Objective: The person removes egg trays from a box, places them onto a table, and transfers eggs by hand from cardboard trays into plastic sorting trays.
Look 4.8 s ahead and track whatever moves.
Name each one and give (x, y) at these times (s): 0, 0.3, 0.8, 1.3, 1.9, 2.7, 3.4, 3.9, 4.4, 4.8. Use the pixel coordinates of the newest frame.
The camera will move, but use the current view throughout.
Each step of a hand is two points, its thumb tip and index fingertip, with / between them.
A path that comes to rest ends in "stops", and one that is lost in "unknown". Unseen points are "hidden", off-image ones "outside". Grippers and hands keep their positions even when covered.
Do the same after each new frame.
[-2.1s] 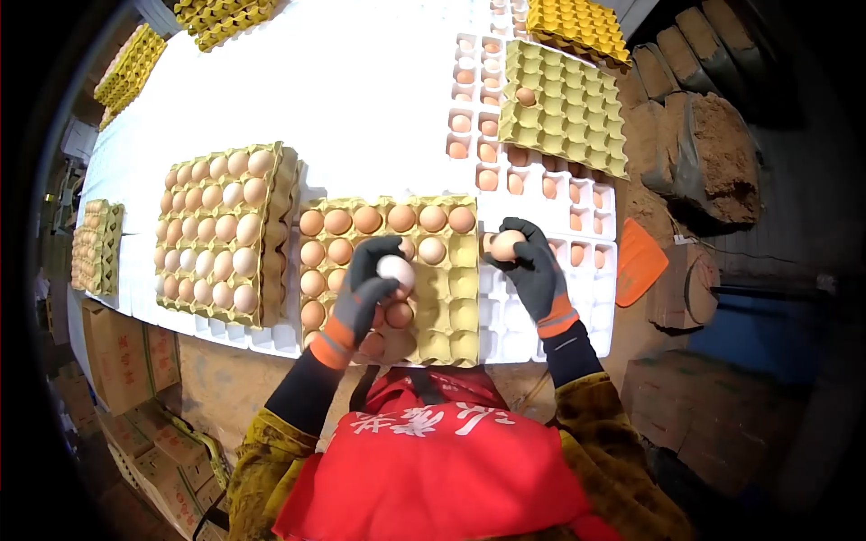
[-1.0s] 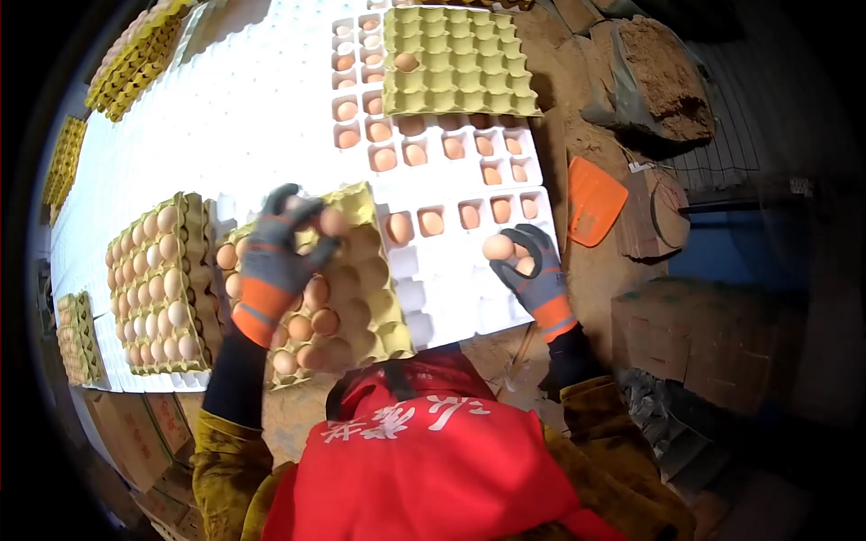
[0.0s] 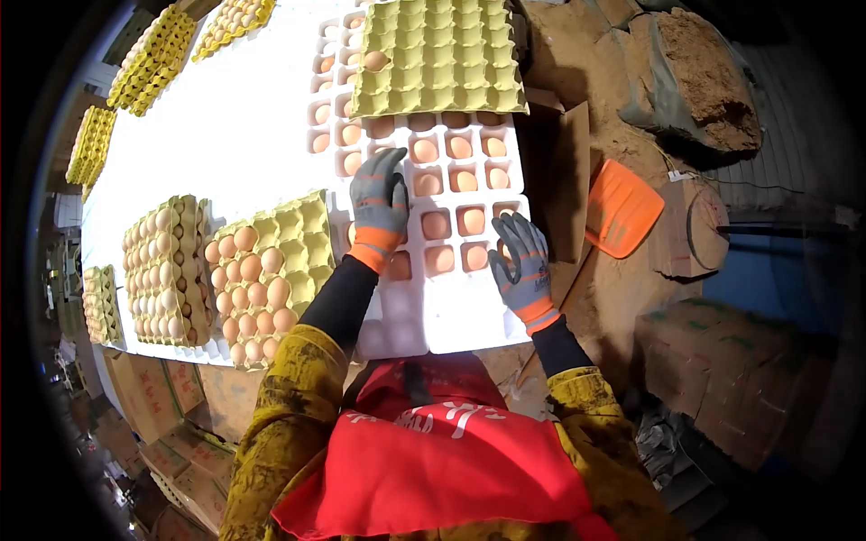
light brown egg: (272, 260) (272, 260) (272, 260) (272, 260) (264, 266) (445, 306) (435, 289) (435, 289) (435, 289) hidden
left hand: (401, 181)/(405, 151) (326, 265)/(327, 222) (269, 365)/(265, 346) (271, 361)/(272, 345) (259, 331)/(252, 317) (355, 334)/(350, 304) (381, 292)/(371, 265) (378, 305)/(367, 277) (289, 336)/(275, 308) (259, 366)/(254, 342)
right hand: (491, 256)/(495, 222) (482, 266)/(481, 236) (281, 341)/(266, 321) (262, 316)/(255, 293) (268, 281)/(259, 254) (447, 320)/(458, 293) (518, 294)/(522, 269) (510, 293)/(511, 268) (362, 257)/(352, 236) (242, 287)/(229, 266)

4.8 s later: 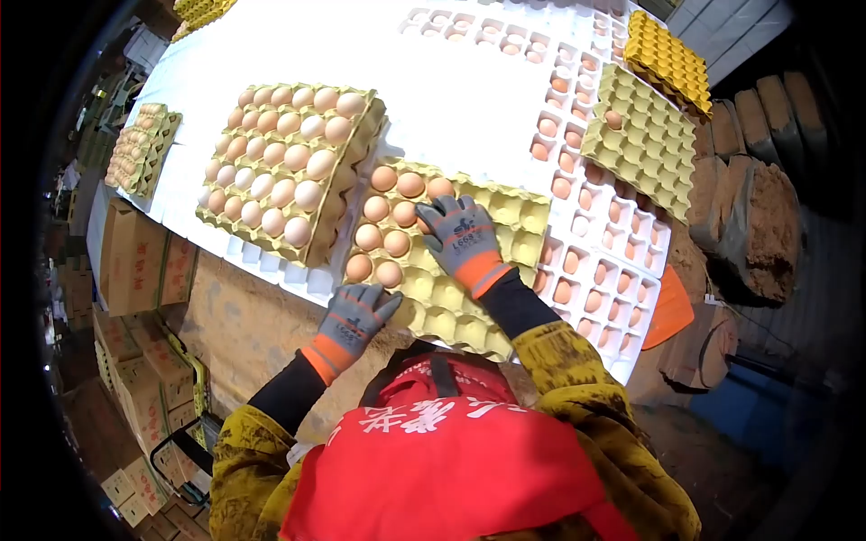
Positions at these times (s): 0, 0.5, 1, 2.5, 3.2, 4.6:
brown egg: (440, 189) (442, 189) (608, 250) hidden hidden hidden
brown egg: (396, 242) (396, 242) (396, 242) (396, 242) (392, 243) (624, 373)
brown egg: (359, 268) (359, 268) (359, 268) (359, 268) (359, 268) (549, 359)
brown egg: (388, 273) (396, 274) (406, 275) hidden hidden hidden
left hand: (379, 323)/(394, 297) (382, 290)/(391, 268) (406, 293)/(408, 256) (362, 314)/(347, 285) (346, 301)/(335, 282) (541, 373)/(555, 346)
right hand: (429, 237)/(427, 207) (440, 202)/(453, 170) (585, 243)/(592, 227) (507, 322)/(511, 295) (387, 258)/(396, 225) (619, 380)/(636, 369)

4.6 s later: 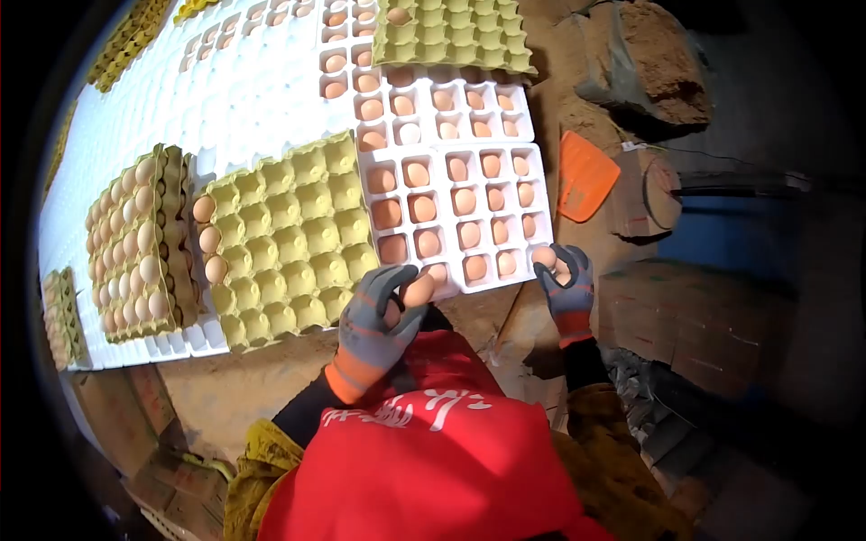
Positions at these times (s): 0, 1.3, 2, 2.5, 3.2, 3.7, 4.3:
yellow-green cardboard egg tray: (287, 243) (287, 243) (287, 243) (287, 243) (287, 243) (291, 233) (138, 314)
brown egg: (204, 208) (204, 208) (193, 185) (225, 155) hidden hidden hidden
brown egg: (210, 239) (210, 239) (210, 239) (199, 168) hidden hidden hidden
brown egg: (215, 269) (215, 269) (212, 267) (210, 266) (244, 128) (245, 135) hidden
left hand: (416, 309)/(408, 274) (287, 128)/(276, 103) (217, 288)/(205, 257) (215, 284)/(199, 264) (236, 140)/(230, 113) (255, 278)/(222, 251) (127, 454)/(114, 420)
right hand: (539, 269)/(553, 248) (280, 87)/(269, 69) (189, 196)/(176, 189) (207, 173)/(197, 146) (308, 40)/(311, 19) (356, 229)/(370, 183) (168, 229)/(160, 178)

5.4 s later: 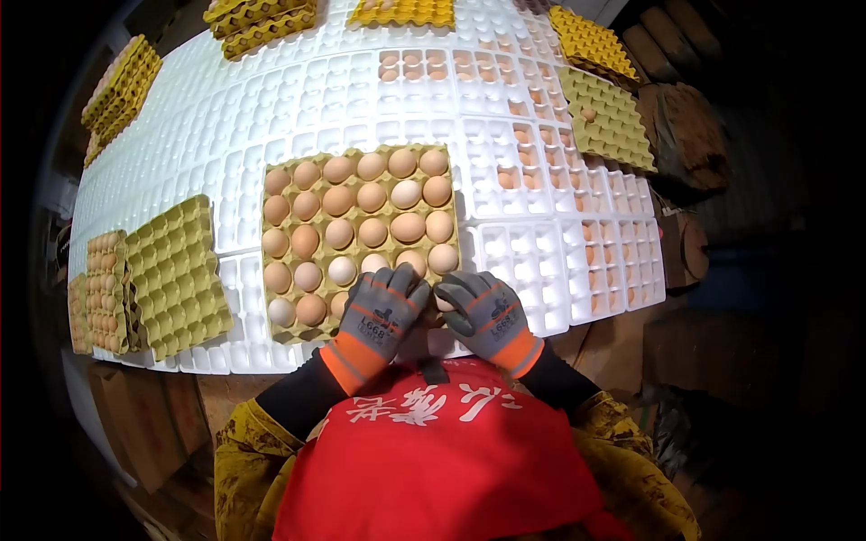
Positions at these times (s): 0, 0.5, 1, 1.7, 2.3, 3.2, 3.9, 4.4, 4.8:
light brown egg: (440, 226) (440, 226) (437, 226) (589, 312) (565, 308) hidden hidden hidden hidden
brown egg: (407, 227) (407, 227) (408, 226) (512, 312) (501, 296) (499, 296) (499, 296) hidden hidden
left hand: (415, 313)/(419, 287) (400, 274)/(405, 246) (399, 239)/(408, 205) (516, 324)/(528, 293) (510, 313)/(514, 297) (515, 334)/(518, 313) (455, 419)/(450, 407) (434, 407)/(434, 403) (443, 361)/(445, 357)
right hand: (454, 312)/(449, 282) (451, 276)/(455, 234) (448, 233)/(446, 215) (587, 325)/(589, 299) (566, 323)/(570, 294) (572, 318)/(561, 301) (557, 363)/(557, 353) (466, 367)/(467, 356) (446, 353)/(442, 337)

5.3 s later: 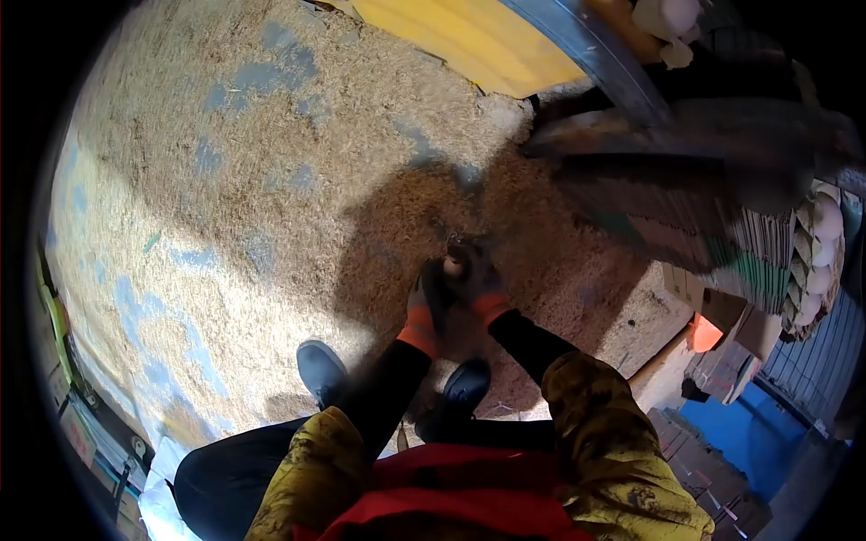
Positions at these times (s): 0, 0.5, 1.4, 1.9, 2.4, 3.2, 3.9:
cracked brown egg: (455, 264) (634, 421) hidden hidden hidden hidden hidden
left hand: (447, 277)/(446, 265) (603, 453)/(617, 412) outside unknown
right hand: (443, 275)/(456, 244) (609, 429)/(637, 400) unknown

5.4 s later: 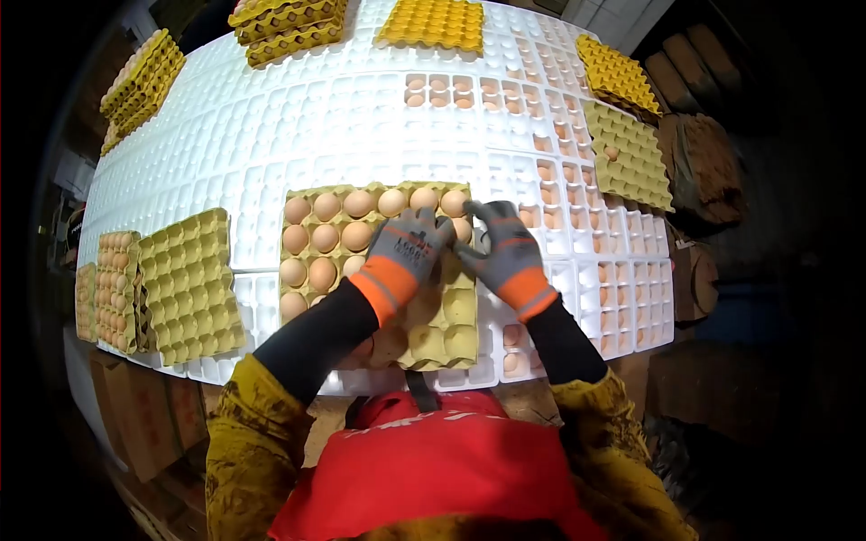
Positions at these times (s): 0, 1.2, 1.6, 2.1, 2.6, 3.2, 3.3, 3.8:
light brown egg: (455, 203) (606, 326) hidden hidden hidden hidden hidden hidden
brown egg: (460, 230) (619, 327) hidden hidden hidden hidden hidden hidden
light brown egg: (424, 200) (555, 314) hidden hidden hidden hidden hidden hidden
light brown egg: hidden (394, 233) (394, 233) (394, 233) (394, 233) (389, 237) (397, 223) (441, 201)
white egg: hidden (367, 306) (367, 306) (367, 306) (361, 306) (353, 306) (345, 301) hidden
left hand: (426, 248)/(431, 235) (537, 325)/(549, 292) (564, 343)/(561, 322) (580, 317)/(593, 296) (385, 334)/(387, 288) (354, 316)/(353, 295) (327, 297)/(329, 279) (353, 285)/(355, 264)
right hand: (465, 241)/(472, 213) (607, 336)/(612, 315) (601, 311)/(600, 292) (595, 289)/(597, 269) (458, 294)/(450, 263) (393, 249)/(394, 216) (402, 233)/(403, 200) (412, 217)/(418, 184)

